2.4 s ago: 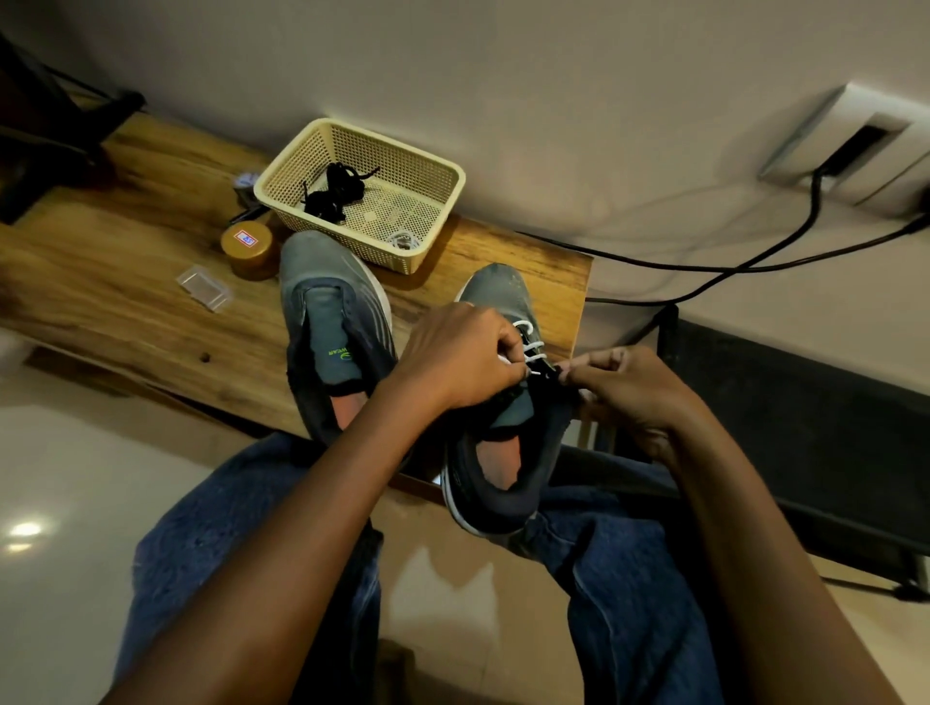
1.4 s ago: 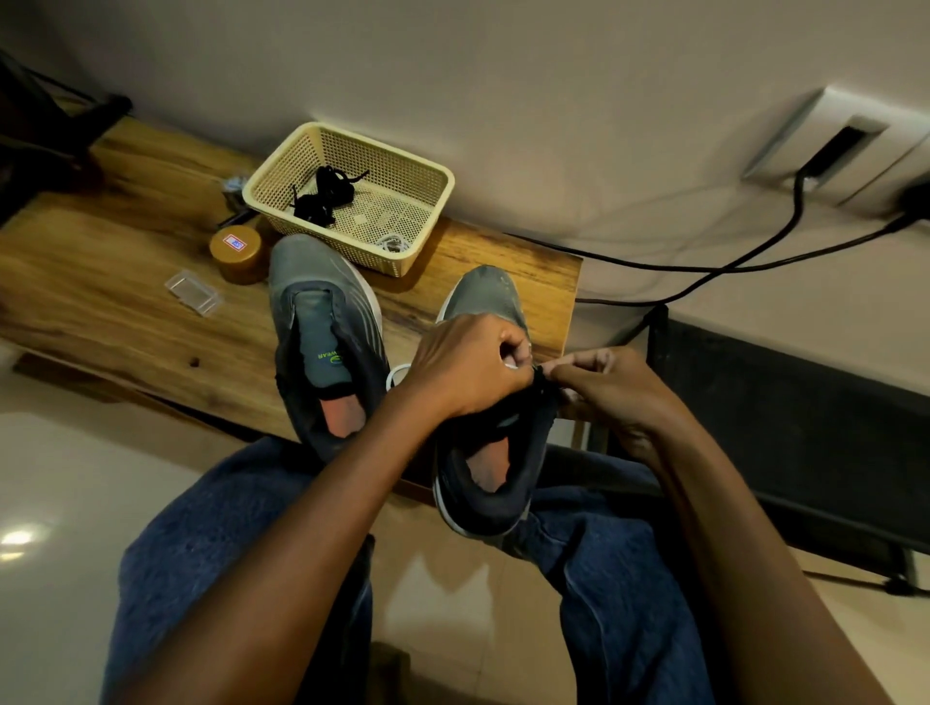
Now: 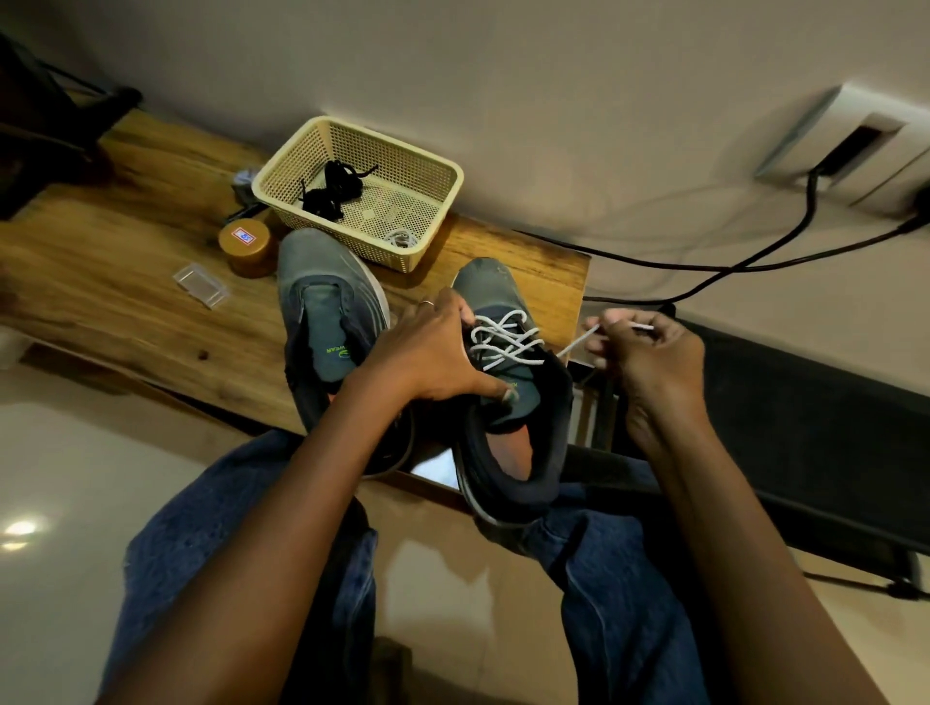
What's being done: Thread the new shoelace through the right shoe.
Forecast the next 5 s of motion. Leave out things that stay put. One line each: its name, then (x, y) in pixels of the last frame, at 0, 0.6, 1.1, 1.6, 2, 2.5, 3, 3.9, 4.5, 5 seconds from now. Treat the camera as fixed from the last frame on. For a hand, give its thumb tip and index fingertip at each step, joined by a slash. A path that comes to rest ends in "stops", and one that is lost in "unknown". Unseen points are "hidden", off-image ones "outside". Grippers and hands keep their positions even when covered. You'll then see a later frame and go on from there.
grey and black sneaker: (507, 390) (501, 389) (493, 394) stops
white shoelace: (507, 342) (500, 339) (492, 336) (493, 333) (491, 335) (489, 335) (490, 337) (488, 337) (493, 335) (502, 344)
left hand: (517, 394)/(470, 320) (497, 386)/(460, 381) (465, 387)/(456, 382) (464, 384)/(462, 374) (450, 391)/(463, 383) (455, 380)/(466, 374) (459, 378)/(469, 374) (452, 372)/(466, 368) (454, 372)/(461, 370) (444, 349)/(446, 351)
right hand: (609, 312)/(601, 313) (553, 294)/(566, 297) (486, 378)/(482, 374) (478, 378)/(479, 379) (480, 379)/(481, 384) (486, 392)/(483, 381) (498, 385)/(503, 376) (484, 381)/(504, 372) (490, 375)/(522, 361) (527, 398)/(544, 351)

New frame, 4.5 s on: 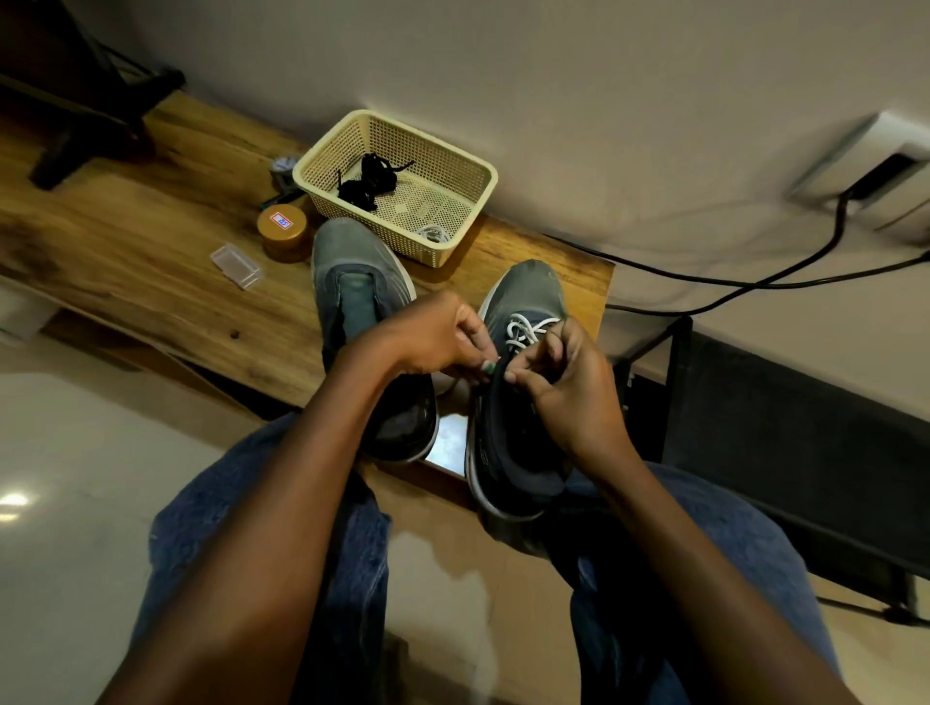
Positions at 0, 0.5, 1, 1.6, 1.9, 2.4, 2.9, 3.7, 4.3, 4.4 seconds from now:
white shoelace: (525, 333) (533, 342) (534, 342) (534, 344) (535, 343) (536, 342) (565, 341) (565, 332) (557, 349) (556, 350)
left hand: (483, 367)/(490, 364) (475, 343)/(477, 345) (469, 300)/(467, 309) (481, 349)/(477, 347) (461, 286)/(454, 301) (477, 229)/(475, 208) (578, 353)/(565, 353) (587, 365)/(577, 362) (582, 376)/(570, 370) (579, 374)/(569, 369)
right hand: (518, 371)/(554, 359) (552, 397)/(573, 352) (549, 392)/(572, 354) (550, 393)/(564, 353) (552, 394)/(563, 357) (546, 391)/(566, 362) (570, 392)/(569, 382) (579, 385)/(581, 386) stops

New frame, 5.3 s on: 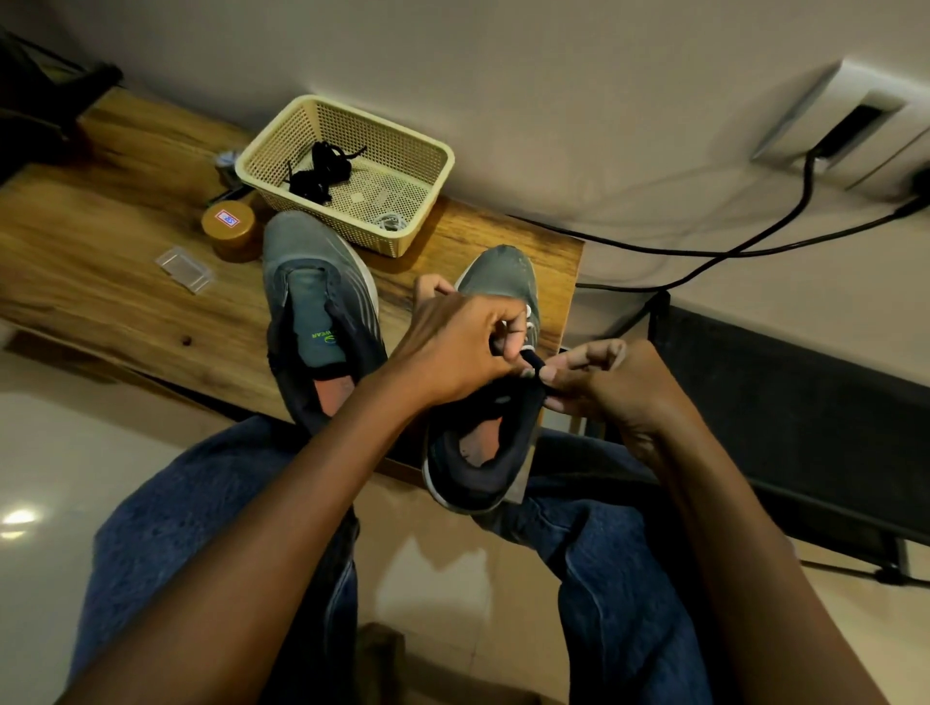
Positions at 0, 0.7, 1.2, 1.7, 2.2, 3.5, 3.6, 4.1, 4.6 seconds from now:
white shoelace: (523, 334) (524, 340) (522, 338) (518, 318) (514, 339) hidden hidden (499, 335) (498, 334)
left hand: (532, 353)/(505, 350) (543, 364)/(546, 340) (538, 354)/(555, 324) (540, 349)/(555, 337) (541, 363)/(549, 341) (548, 356)/(544, 342) (547, 355)/(547, 339) (516, 370)/(508, 283) (503, 372)/(452, 293)
right hand: (540, 375)/(544, 376) (541, 376)/(542, 375) (542, 372)/(545, 373) (542, 374)/(547, 370) (544, 375)/(545, 369) (544, 369)/(539, 366) (549, 361)/(541, 366) (580, 336)/(567, 346) (609, 332)/(597, 322)

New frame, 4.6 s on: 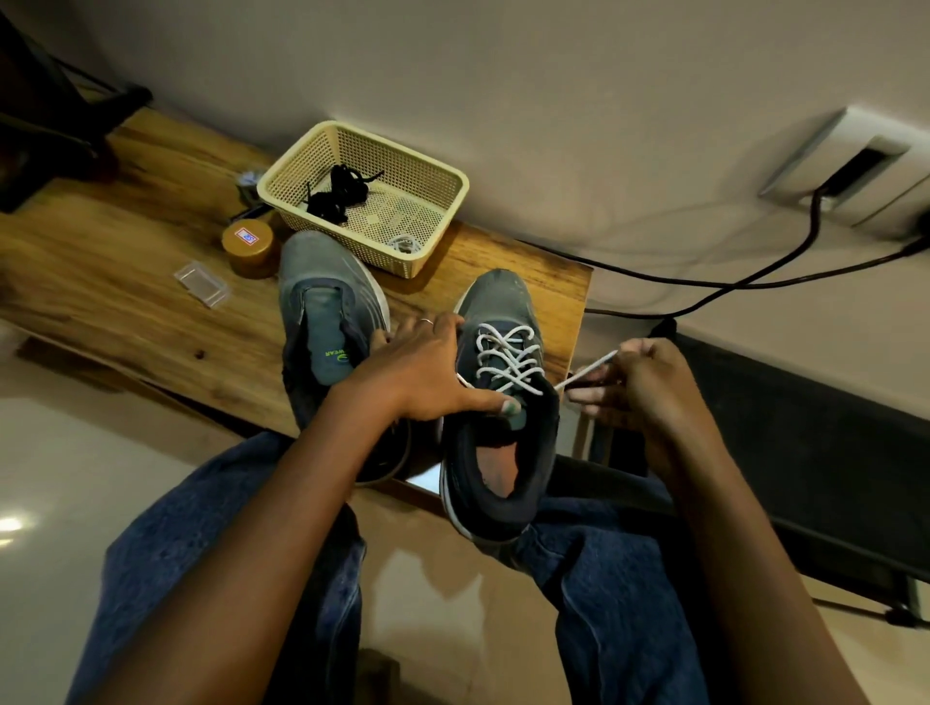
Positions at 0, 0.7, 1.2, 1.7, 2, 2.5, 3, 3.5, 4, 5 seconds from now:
left hand: (514, 398)/(465, 317) (480, 325)/(485, 328) (471, 336)/(473, 334) (468, 332)/(468, 343) (478, 339)/(476, 344) (478, 337)/(474, 344) (476, 340)/(468, 355) (474, 366)/(479, 361) (475, 361)/(478, 361) (479, 359)/(479, 359)
right hand: (619, 361)/(608, 351) (539, 344)/(542, 347) (539, 347)/(542, 353) (541, 333)/(543, 340) (536, 335)/(542, 339) (536, 339)/(543, 343) (539, 345)/(562, 334) (528, 368)/(529, 360) (531, 367)/(529, 364) (538, 350)/(537, 357)

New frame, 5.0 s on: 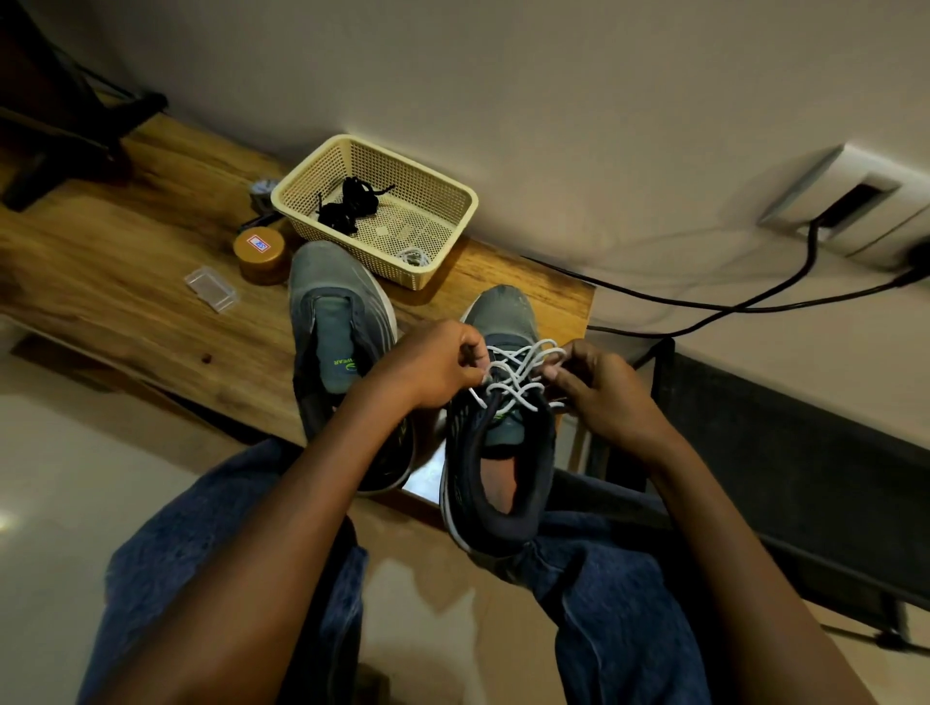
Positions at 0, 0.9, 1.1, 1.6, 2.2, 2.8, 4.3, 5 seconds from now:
white shoelace: (516, 375) (514, 370) (508, 365) (511, 362) (510, 368) (510, 368) (513, 360) (513, 355)
left hand: (487, 373)/(487, 373) (486, 346)/(501, 342) (481, 345)/(495, 339) (477, 376)/(487, 372) (477, 370)/(477, 372) (476, 369)/(478, 374) (490, 365)/(495, 363) (458, 362)/(464, 370)
right hand: (545, 365)/(544, 372) (543, 369)/(544, 376) (543, 369)/(544, 374) (529, 395)/(527, 392) (551, 370)/(545, 378) (546, 370)/(538, 380) (546, 374)/(543, 388) (538, 386)/(539, 410)

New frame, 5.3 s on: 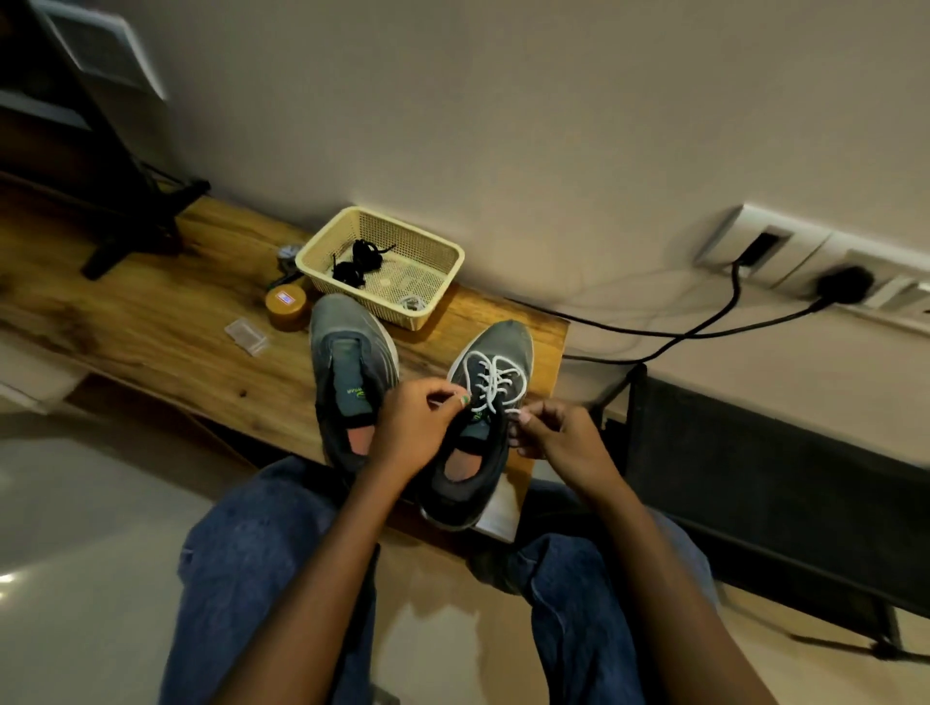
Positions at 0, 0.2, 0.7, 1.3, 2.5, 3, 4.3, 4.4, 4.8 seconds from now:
left hand: (462, 397)/(465, 396) (444, 391)/(447, 397) (430, 392)/(437, 405) (355, 358)/(361, 354) (446, 388)/(445, 383) (439, 376)/(442, 394) (512, 320)/(509, 306) (523, 327)/(523, 296) (523, 330)/(527, 313)
right hand: (522, 415)/(514, 426) (529, 415)/(520, 424) (542, 405)/(531, 417) (563, 405)/(549, 410) (548, 411)/(545, 413) (510, 414)/(507, 422) (550, 352)/(547, 344) (540, 345)/(542, 331) (528, 333)/(547, 307)

